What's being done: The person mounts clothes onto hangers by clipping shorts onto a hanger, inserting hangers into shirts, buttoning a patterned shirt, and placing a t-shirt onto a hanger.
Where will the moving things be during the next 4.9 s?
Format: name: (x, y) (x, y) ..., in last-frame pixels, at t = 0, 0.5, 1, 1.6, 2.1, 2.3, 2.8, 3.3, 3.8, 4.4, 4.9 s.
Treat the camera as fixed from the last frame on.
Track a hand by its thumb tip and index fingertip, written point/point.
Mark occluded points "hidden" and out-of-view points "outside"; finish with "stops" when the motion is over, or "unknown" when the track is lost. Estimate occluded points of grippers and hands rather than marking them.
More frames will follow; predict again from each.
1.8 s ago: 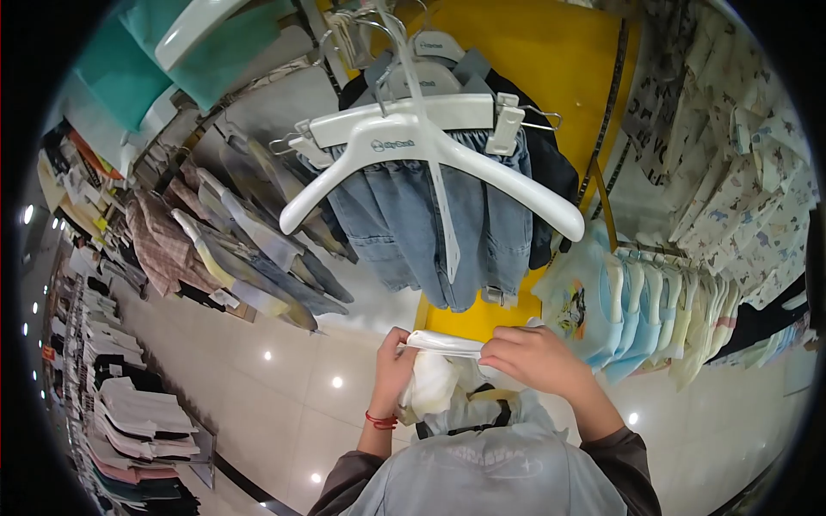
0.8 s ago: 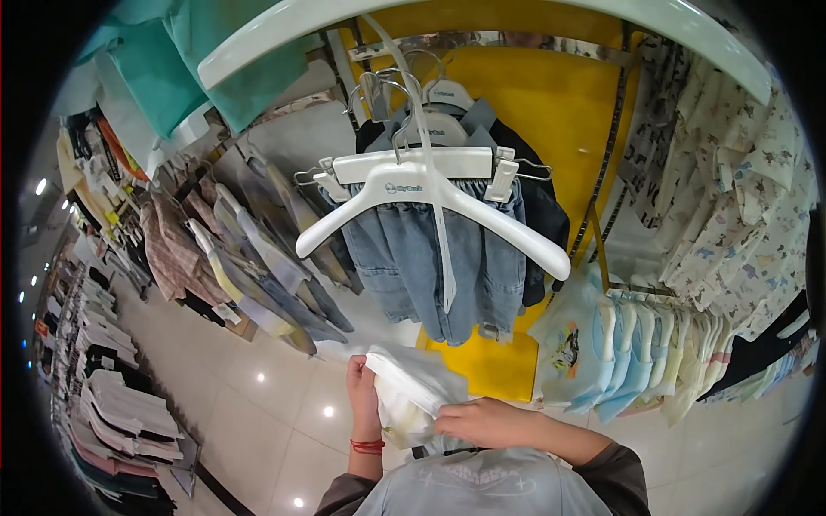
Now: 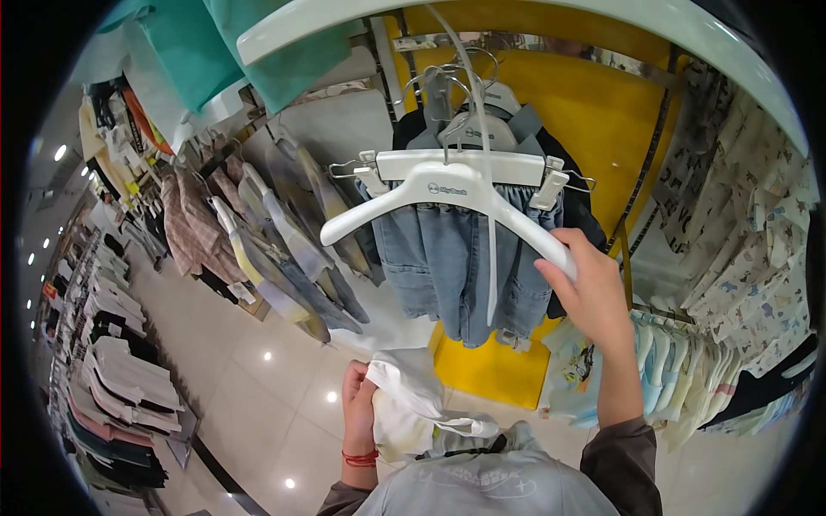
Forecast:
white plastic shirt hanger: (448, 187) (467, 228) (439, 354) (428, 345) (397, 251) (395, 265) (417, 359) (400, 426) (376, 444) (367, 456) (340, 481)
white printed t-shirt: (416, 387) (409, 385) (385, 376) (357, 396) (358, 391) (360, 397) (343, 396) (325, 403) (325, 428) (324, 416) (314, 441)
pale yellow patterned collared shirt: (398, 430) (394, 427) (367, 415) (329, 419) (327, 419) (332, 423) (325, 422) (303, 417) (300, 431) (306, 453) (308, 508)
translucent plastic hanger connector strip: (490, 213) (505, 249) (503, 267) (473, 225) (478, 185) (475, 181) (482, 226) stops
left hand: (376, 372)/(373, 378) (373, 371)/(370, 363) (349, 363)/(345, 354) (318, 368)/(320, 363) (311, 372)/(310, 370) (317, 373)/(315, 371) (319, 374)/(322, 363) (323, 375)/(319, 377) (315, 393)/(314, 393) (317, 417)/(323, 415) (327, 494)/(341, 487)
right hand: (540, 267)/(555, 238) (561, 293)/(572, 267) (532, 381)/(541, 355) (501, 394)/(517, 377) (451, 315)/(461, 293) (453, 321)/(461, 300) (513, 410)/(524, 387) (460, 485)/(468, 465) (428, 497)/(429, 477) (418, 497)/(417, 480) (387, 486)/(379, 473)

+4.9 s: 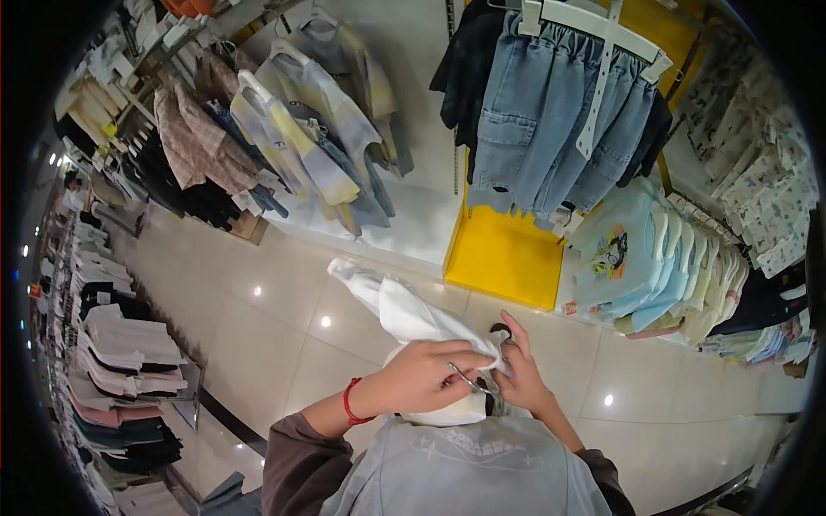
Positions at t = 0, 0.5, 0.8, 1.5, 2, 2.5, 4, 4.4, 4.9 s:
white plastic shirt hanger: (471, 361) (508, 329) (541, 288) (474, 302) (425, 290) (397, 286) (441, 297) (472, 300) (471, 302)
white printed t-shirt: (419, 320) (445, 321) (447, 284) (449, 303) (466, 319) (459, 308) (471, 304) (480, 314) (470, 311)
pale yellow patterned collared shirt: (445, 410) (369, 354) (358, 336) (419, 343) (400, 347) (385, 349) (435, 358) (441, 358) (450, 347)
left hand: (471, 379)/(489, 362) (366, 300)/(339, 265) (346, 295)/(347, 294) (446, 307)/(448, 279) (409, 298)/(410, 275) (377, 289)/(376, 277) (435, 307)/(426, 290) (447, 312)/(434, 294) (461, 314)/(455, 289)
right hand: (499, 365)/(495, 347) (498, 362)/(495, 338) (542, 340)/(538, 306) (514, 334)/(504, 308) (516, 365)/(516, 333) (542, 330)/(548, 322) (510, 319)/(516, 295) (503, 318)/(508, 282) (491, 321)/(496, 295)

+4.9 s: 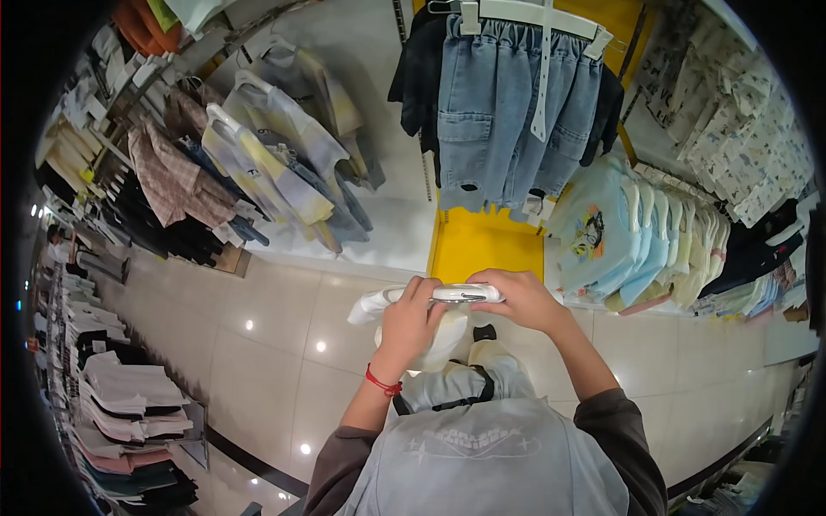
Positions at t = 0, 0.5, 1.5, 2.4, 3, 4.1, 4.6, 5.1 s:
white plastic shirt hanger: (452, 294) (458, 296) (501, 265) (489, 287) (595, 63) (545, 28) stops
white printed t-shirt: (452, 303) (464, 311) (480, 283) (425, 258) (548, 171) (531, 119) stops
pale yellow patterned collared shirt: (439, 342) (435, 346) (430, 334) (465, 324) (477, 322) (440, 215) (484, 236) (490, 227)
left hand: (444, 308)/(435, 285) (442, 305)/(432, 290) (413, 276)/(404, 259) (450, 321)/(433, 288) (455, 313)/(457, 287) (412, 210)/(409, 192) (410, 212)/(419, 210) (465, 218)/(454, 200)
right hand: (474, 309)/(474, 284) (499, 306)/(500, 284) (499, 276)/(494, 250) (467, 322)/(474, 271) (583, 49)/(602, 62) (519, 164)/(542, 107) (519, 218)/(513, 203) (506, 222)/(505, 202)

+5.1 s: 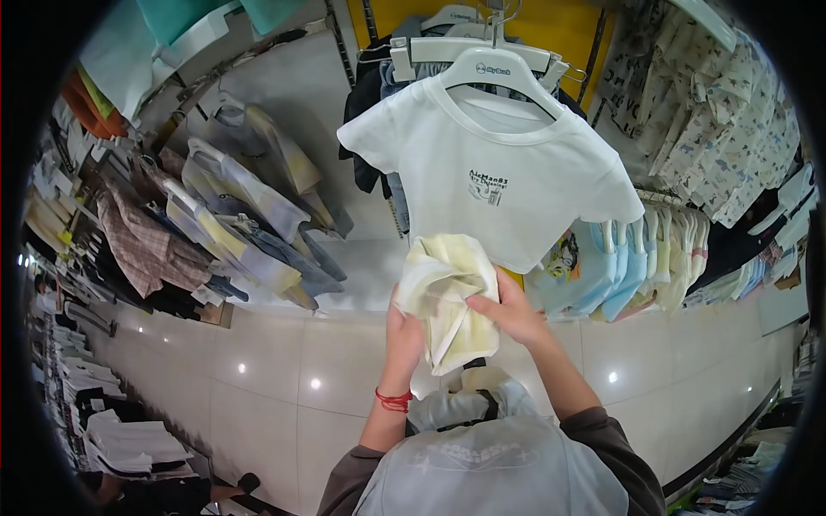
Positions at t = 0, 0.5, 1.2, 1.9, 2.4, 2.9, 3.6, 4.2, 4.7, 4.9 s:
pale yellow patterned collared shirt: (450, 299) (423, 285) (451, 282) (493, 324) (495, 303) (486, 275) (491, 271) stops
left hand: (424, 294)/(413, 272) (415, 282)/(424, 271) (367, 246)/(364, 247) (483, 345)/(477, 309) (466, 304)/(459, 304) (479, 291)/(473, 281) (482, 276)/(474, 271) (484, 279)/(479, 273) stops
right hand: (465, 297)/(464, 270) (459, 299)/(459, 280) (505, 250)/(504, 241) (505, 303)/(493, 292) (528, 233)/(530, 234) (491, 283)/(492, 277) (492, 277)/(493, 272) (496, 272)/(498, 266) stops

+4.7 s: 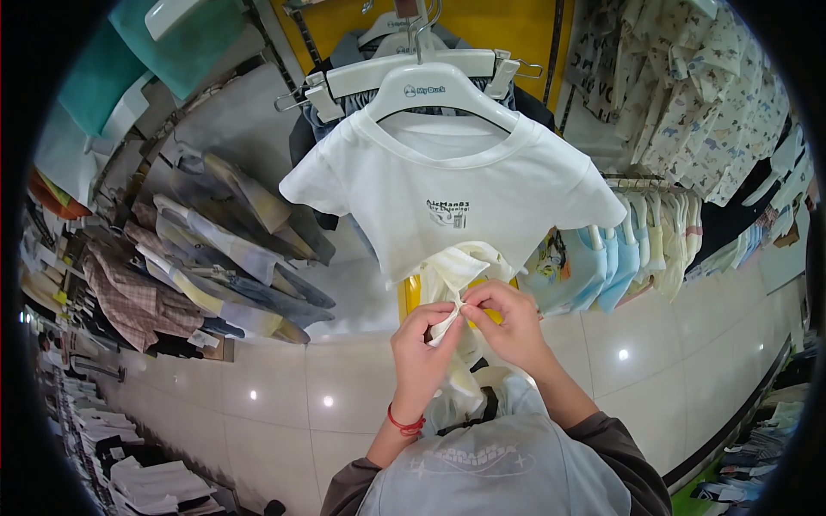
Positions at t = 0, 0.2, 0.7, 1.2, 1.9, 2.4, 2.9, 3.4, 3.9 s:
white plastic shirt hanger: (426, 88) (426, 88) (426, 88) (426, 88) (426, 88) (419, 89) (508, 69) (494, 261) (494, 260)
white printed t-shirt: (448, 196) (448, 196) (448, 196) (448, 196) (448, 196) (425, 200) (460, 193) (471, 306) (460, 300)
pale yellow patterned collared shirt: (460, 307) (459, 307) (464, 301) (469, 298) (451, 308) (320, 305) (304, 296) (358, 289) (369, 296)
left hand: (456, 321)/(448, 317) (455, 320)/(447, 319) (462, 318)/(448, 317) (462, 316)/(451, 319) (346, 307)/(332, 316) (298, 257)/(284, 249) (264, 241)/(252, 244) (331, 258)/(342, 245) (337, 252)/(335, 244)
right hand: (469, 309)/(470, 304) (467, 307)/(470, 301) (466, 306)/(470, 300) (478, 294)/(482, 296) (535, 250)/(545, 239) (440, 115)/(462, 81) (528, 102)/(539, 74) (513, 276)/(515, 251) (508, 281)/(517, 254)

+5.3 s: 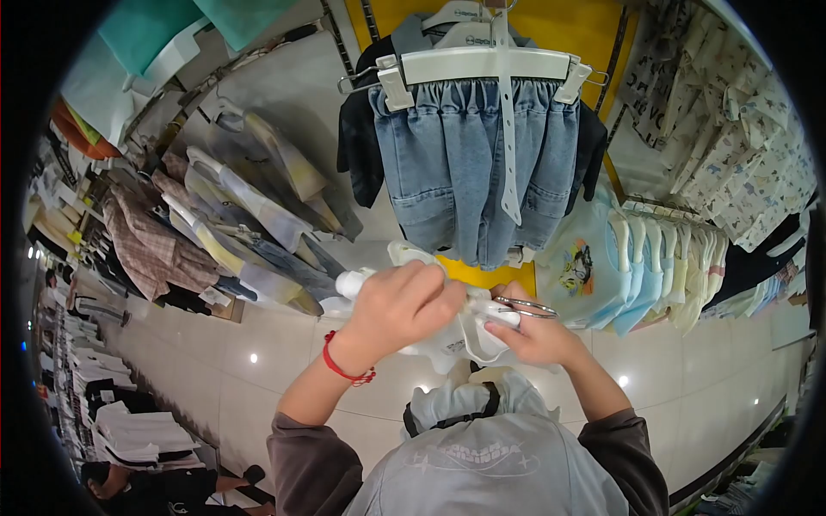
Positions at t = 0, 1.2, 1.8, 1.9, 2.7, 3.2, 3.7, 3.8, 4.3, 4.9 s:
white plastic shirt hanger: (488, 311) (485, 333) (487, 304) (506, 286) (546, 265) (547, 256) (533, 284) (535, 281) (532, 284) (462, 344)
white printed t-shirt: (458, 335) (468, 360) (471, 325) (480, 317) (493, 323) (528, 304) (511, 325) (512, 329) (524, 331) (528, 334)
pale yellow patterned collared shirt: (432, 290) (445, 303) (430, 268) (434, 263) (412, 264) (451, 276) (450, 286) (456, 286) (464, 294) (443, 318)
left hand: (440, 295)/(449, 283) (456, 346)/(464, 344) (366, 255)/(376, 237) (365, 254)/(369, 235) (319, 272)/(322, 257) (453, 358)/(463, 340) (456, 294)/(461, 263) (454, 287)/(465, 264) (466, 289)/(472, 262) (424, 333)/(411, 313)
right hand: (489, 329)/(491, 308) (477, 351)/(469, 330) (516, 319)/(518, 299) (526, 303)/(529, 281) (558, 288)/(550, 255) (555, 277)/(555, 242) (542, 304)/(530, 275) (542, 300)/(530, 271) (537, 299)/(535, 270) (592, 266)/(584, 255)

